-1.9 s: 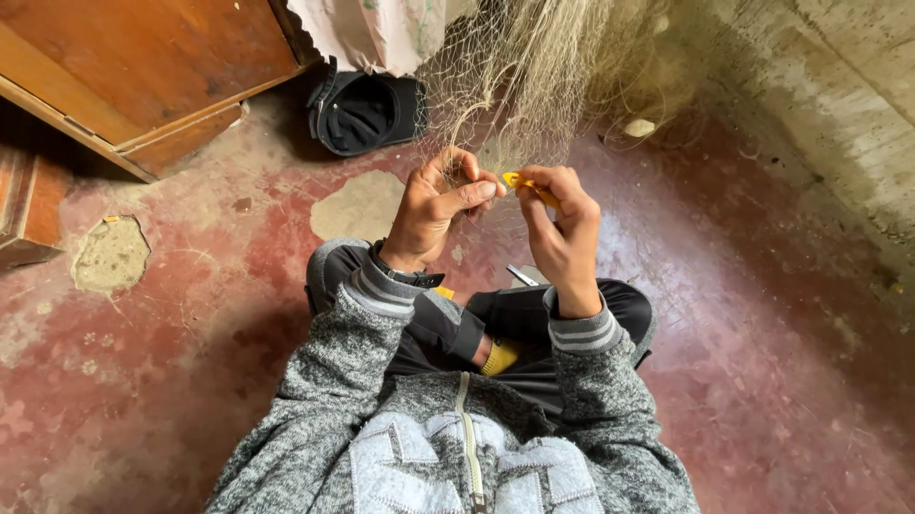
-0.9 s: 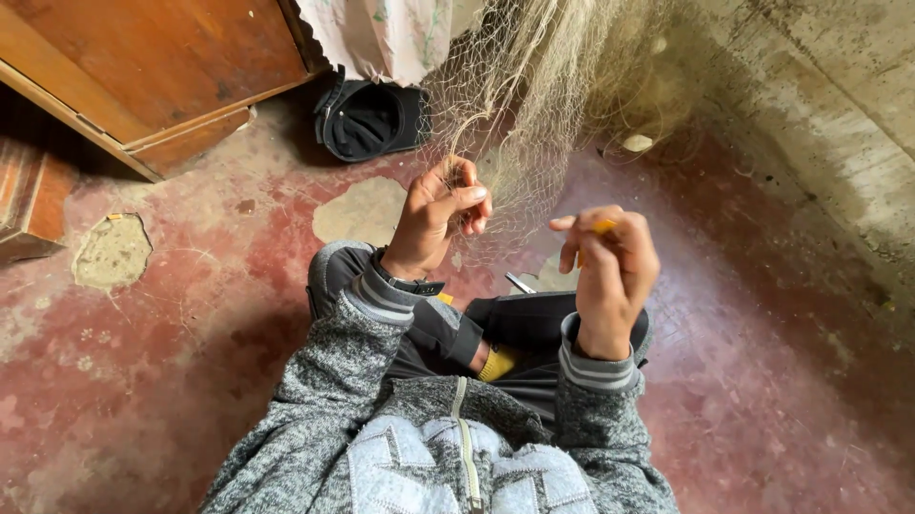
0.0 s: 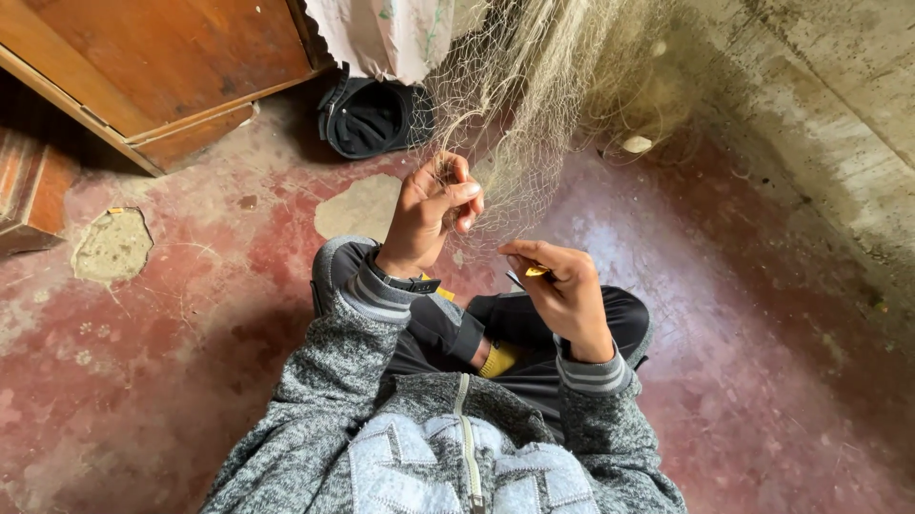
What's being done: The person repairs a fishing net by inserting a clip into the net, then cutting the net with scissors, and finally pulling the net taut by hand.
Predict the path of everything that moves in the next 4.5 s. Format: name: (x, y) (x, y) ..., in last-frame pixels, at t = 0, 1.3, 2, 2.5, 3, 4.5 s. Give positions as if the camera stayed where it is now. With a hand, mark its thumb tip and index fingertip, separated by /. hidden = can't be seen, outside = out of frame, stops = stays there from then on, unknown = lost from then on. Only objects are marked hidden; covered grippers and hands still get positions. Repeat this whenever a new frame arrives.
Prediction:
yellow netting needle (clip): (538, 271) (550, 279) (509, 280) (508, 275) (586, 206) (562, 166)
left hand: (478, 186)/(464, 181) (470, 160)/(469, 161) (489, 149)/(492, 156) (485, 147)/(484, 157) (436, 143)/(453, 158) (462, 134)/(467, 131)
right hand: (509, 259)/(499, 253) (516, 269)/(508, 257) (489, 268)/(472, 254) (499, 265)/(473, 244) (562, 185)/(551, 179) (525, 157)/(521, 169)

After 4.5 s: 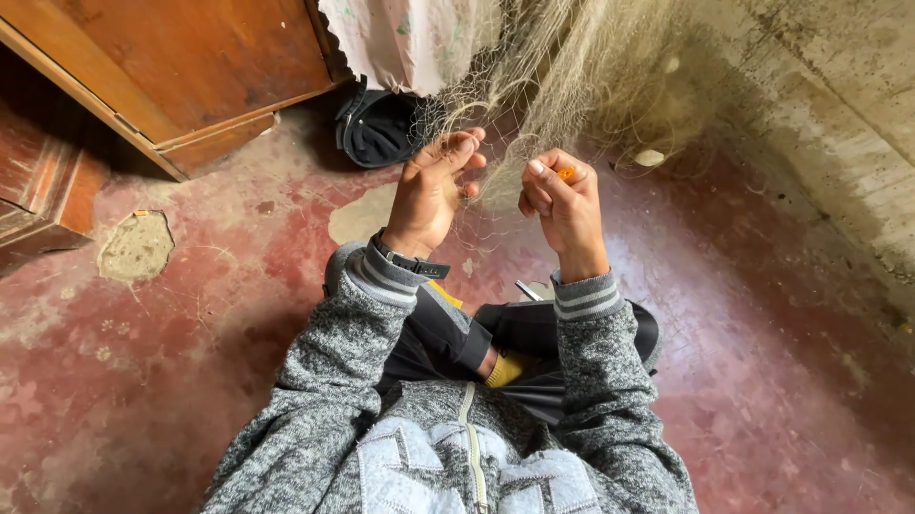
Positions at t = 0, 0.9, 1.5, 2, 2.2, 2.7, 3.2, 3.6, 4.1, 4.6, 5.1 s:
yellow netting needle (clip): (568, 174) (575, 178) (569, 184) (572, 189) (572, 189) (571, 193) (539, 161) (531, 143) (538, 141) (578, 235) (565, 254)
left hand: (470, 141)/(475, 139) (469, 174)/(469, 183) (469, 181)/(471, 189) (461, 166)/(463, 180) (462, 172)/(461, 185) (466, 187)/(465, 200) (479, 178)/(475, 189) (483, 179)/(479, 190) (488, 178)/(486, 187) (452, 165)/(454, 177) (441, 170)/(441, 180)
right hand: (531, 164)/(528, 176) (540, 166)/(533, 181) (532, 174)/(528, 187) (537, 178)/(536, 193) (537, 178)/(533, 191) (535, 181)/(531, 194) (507, 154)/(499, 145) (496, 148)/(495, 149) (502, 140)/(503, 147) (550, 224)/(536, 217) (538, 244)/(525, 241)

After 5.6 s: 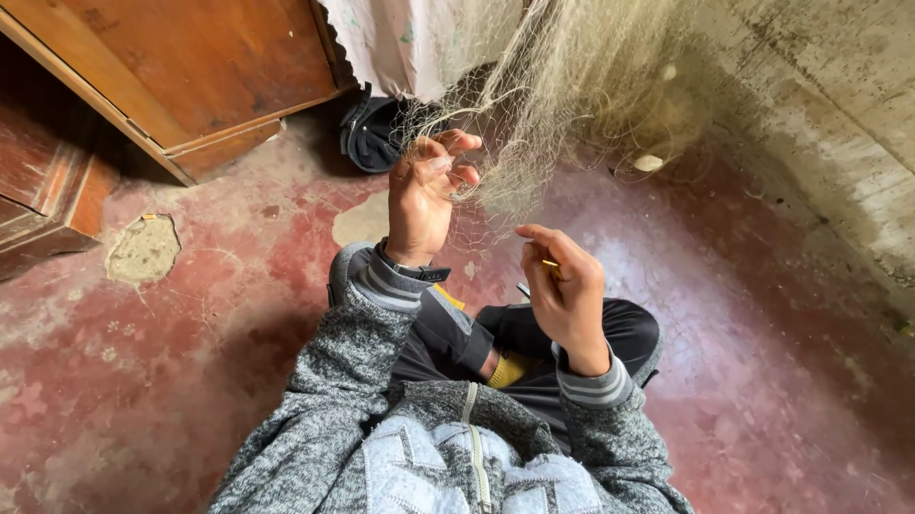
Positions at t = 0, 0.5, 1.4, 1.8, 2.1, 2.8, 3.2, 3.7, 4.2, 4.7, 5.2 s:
pale fishing net: (550, 89) (540, 87) (529, 58) (527, 57) (524, 59) (535, 67) (536, 67) (547, 68) (547, 63) (555, 62) (559, 57)
yellow netting needle (clip): (550, 264) (461, 314) (489, 179) (500, 126) (501, 126) (509, 145) (515, 137) (519, 136) (514, 130) (518, 131) (595, 114)
left hand: (443, 159)/(446, 170) (473, 173)/(469, 143) (442, 131)/(448, 145) (448, 128)/(459, 138) (451, 131)/(459, 139) (464, 135)/(466, 140) (465, 134)/(467, 142) (470, 133)/(475, 139) (464, 126)/(474, 143) (476, 135)/(480, 147) (493, 139)/(488, 154)
right hand: (529, 250)/(517, 236) (453, 284)/(431, 269) (535, 126)/(508, 121) (510, 126)/(500, 121) (498, 125)/(490, 118) (521, 138)/(518, 142) (513, 130)/(502, 130) (513, 135)/(503, 127) (510, 124)/(505, 118) (517, 125)/(512, 105) (620, 110)/(617, 97)

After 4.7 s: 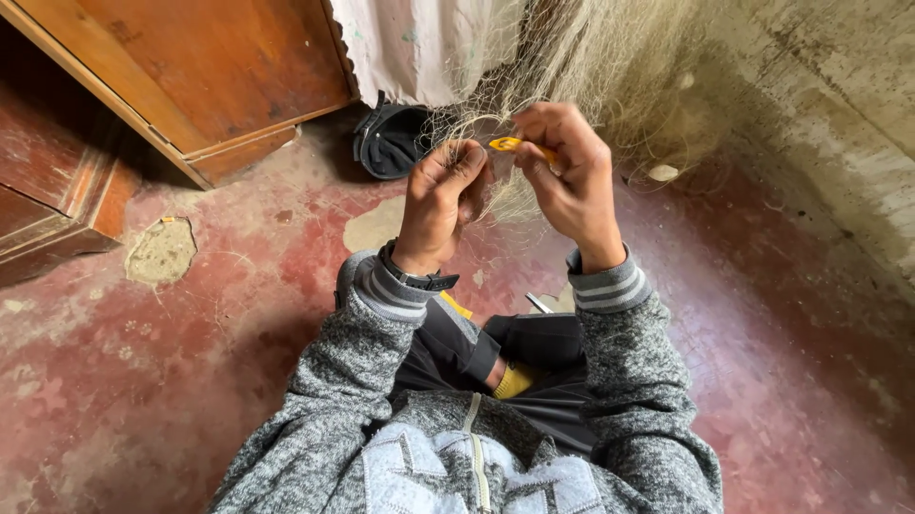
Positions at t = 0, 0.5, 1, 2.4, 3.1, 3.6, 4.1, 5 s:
pale fishing net: (560, 77) (565, 72) (569, 86) (575, 93) (566, 93) (549, 73) (529, 42) (520, 66)
yellow netting needle (clip): (522, 147) (596, 136) (636, 136) (522, 239) (540, 230) (582, 325) (578, 325) (570, 325)
left hand: (480, 149)/(484, 161) (498, 154)/(493, 168) (485, 149)/(492, 152) (527, 175)/(527, 184) (520, 162)/(520, 174) (446, 125)/(467, 136) (443, 120)/(456, 137) (432, 145)/(444, 158)
right hand: (520, 141)/(516, 121) (623, 131)/(619, 118) (633, 145)/(630, 137) (529, 242)/(506, 237) (523, 228)/(508, 224) (547, 281)/(545, 251) (533, 290)/(523, 277) (519, 279)/(527, 275)

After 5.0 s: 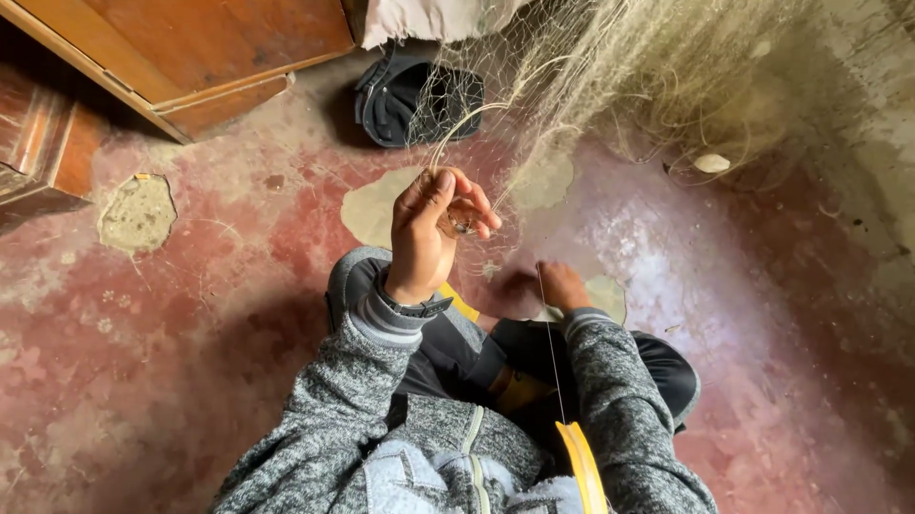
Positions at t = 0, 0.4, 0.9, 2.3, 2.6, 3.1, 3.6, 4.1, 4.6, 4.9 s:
pale fishing net: (579, 79) (592, 84) (616, 94) (615, 116) (613, 116) (614, 118) (611, 116) (603, 113) (596, 117) (602, 124)
black-handled scissors: hidden hidden (490, 368) (547, 248) (548, 246) (550, 249) (580, 278) (525, 256) (557, 265) (572, 258)
left hand: (447, 175)/(462, 192) (464, 189)/(481, 204) (482, 194)/(498, 215) (481, 224)/(497, 242) (483, 229)/(499, 243) (484, 232)/(500, 246) (464, 217)/(484, 230) (444, 204)/(460, 214) (444, 221)/(466, 237) (448, 233)/(468, 250)
right hand: (531, 279)/(540, 275) (488, 302)/(489, 306) (490, 400)/(487, 373) (535, 279)/(564, 239) (538, 275)/(563, 238) (541, 277)/(563, 240) (570, 289)/(594, 253) (526, 284)/(533, 261) (554, 279)/(563, 251) (548, 281)/(584, 244)

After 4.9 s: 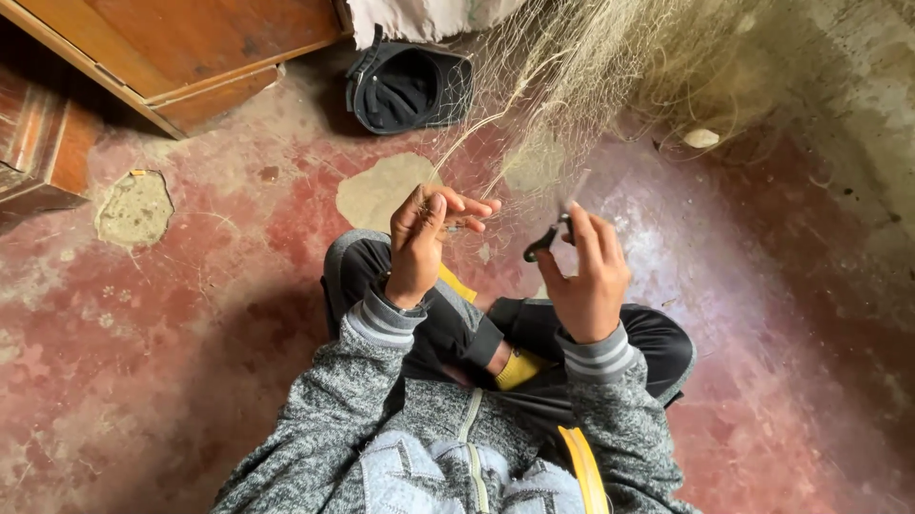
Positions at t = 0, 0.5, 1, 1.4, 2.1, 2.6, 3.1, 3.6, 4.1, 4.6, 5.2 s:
black-handled scissors: (560, 221) (514, 206) (510, 204) (511, 204) (518, 208) (513, 205) (552, 236) (650, 256) (631, 257) (576, 246) (508, 257)
left hand: (436, 195)/(457, 212) (426, 200)/(449, 219) (428, 203)/(448, 221) (426, 207)/(446, 225) (429, 209)/(449, 227) (427, 212)/(447, 230) (425, 212)/(444, 231) (429, 204)/(455, 220) (431, 192)/(453, 205) (411, 180)/(436, 186) (410, 188)/(439, 200)
right hand: (538, 246)/(571, 205) (505, 237)/(524, 193) (502, 236)/(519, 191) (505, 237)/(520, 192) (514, 243)/(525, 198) (512, 240)/(522, 196) (532, 248)/(565, 203) (681, 282)/(636, 246) (629, 275)/(615, 240) (559, 257)/(576, 236) (512, 273)/(516, 268)

